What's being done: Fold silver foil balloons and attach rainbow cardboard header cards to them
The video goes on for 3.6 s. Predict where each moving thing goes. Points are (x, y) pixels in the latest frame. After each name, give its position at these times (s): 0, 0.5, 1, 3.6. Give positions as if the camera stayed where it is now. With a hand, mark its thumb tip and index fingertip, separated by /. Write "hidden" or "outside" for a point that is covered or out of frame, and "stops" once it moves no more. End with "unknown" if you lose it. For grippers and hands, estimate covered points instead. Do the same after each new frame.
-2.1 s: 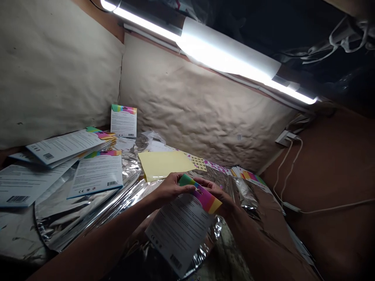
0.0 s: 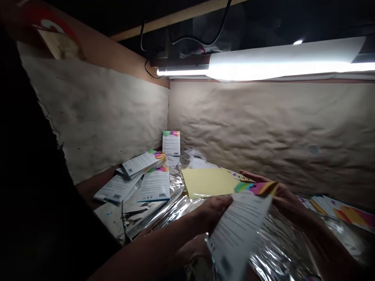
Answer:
balloon packet with rainbow header: (241, 228) (252, 225) (255, 236) outside
left hand: (231, 196)/(235, 208) (180, 181)/(179, 161) (146, 166)/(142, 161) (204, 240)/(207, 212)
right hand: (255, 186)/(245, 180) (259, 199)/(249, 185) (260, 205)/(257, 191) (356, 246)/(357, 230)

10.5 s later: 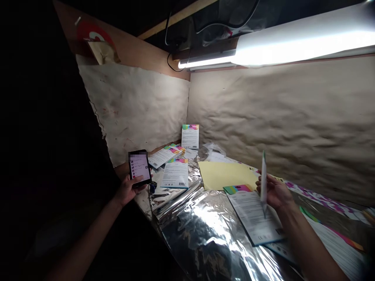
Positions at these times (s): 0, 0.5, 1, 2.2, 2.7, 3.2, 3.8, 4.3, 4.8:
number 5 balloon packet with rainbow header: (264, 184) (285, 213) (271, 200) (325, 215) (323, 217) (319, 215) (251, 208) (236, 214) (260, 204)
black smartphone: (139, 168) (149, 167) (152, 165) (157, 165) stops
left hand: (145, 177)/(145, 169) (146, 171)/(148, 162) (148, 168)/(152, 162) (151, 162)/(161, 159) (157, 165)/(162, 159) (156, 165)/(162, 159) (154, 162)/(163, 159) stops
right hand: (262, 174)/(262, 170) (296, 177)/(279, 176) (277, 171)/(276, 167) (318, 163)/(319, 172) (317, 163)/(316, 172) (313, 163)/(312, 172) (264, 181)/(262, 181) (239, 197)/(238, 179) (267, 188)/(262, 181)

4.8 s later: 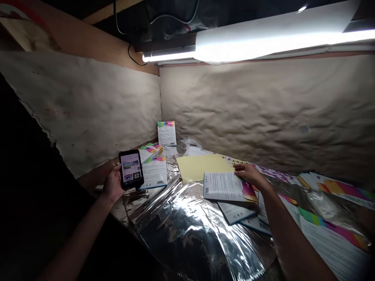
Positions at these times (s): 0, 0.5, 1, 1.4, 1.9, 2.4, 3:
black smartphone: (131, 169) (131, 170) (124, 171) (119, 172) (119, 172) (119, 172) (115, 175)
left hand: (123, 166)/(135, 161) (132, 167)/(134, 163) unknown
right hand: (234, 173)/(231, 167) (231, 174)/(229, 169) (231, 173)/(228, 166) (229, 176)/(226, 169) (228, 177)/(225, 170) stops

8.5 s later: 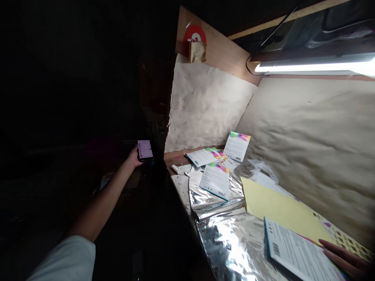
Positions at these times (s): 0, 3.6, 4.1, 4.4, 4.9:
number 5 balloon packet with rainbow header: hidden (310, 258) outside (261, 267) (260, 266)

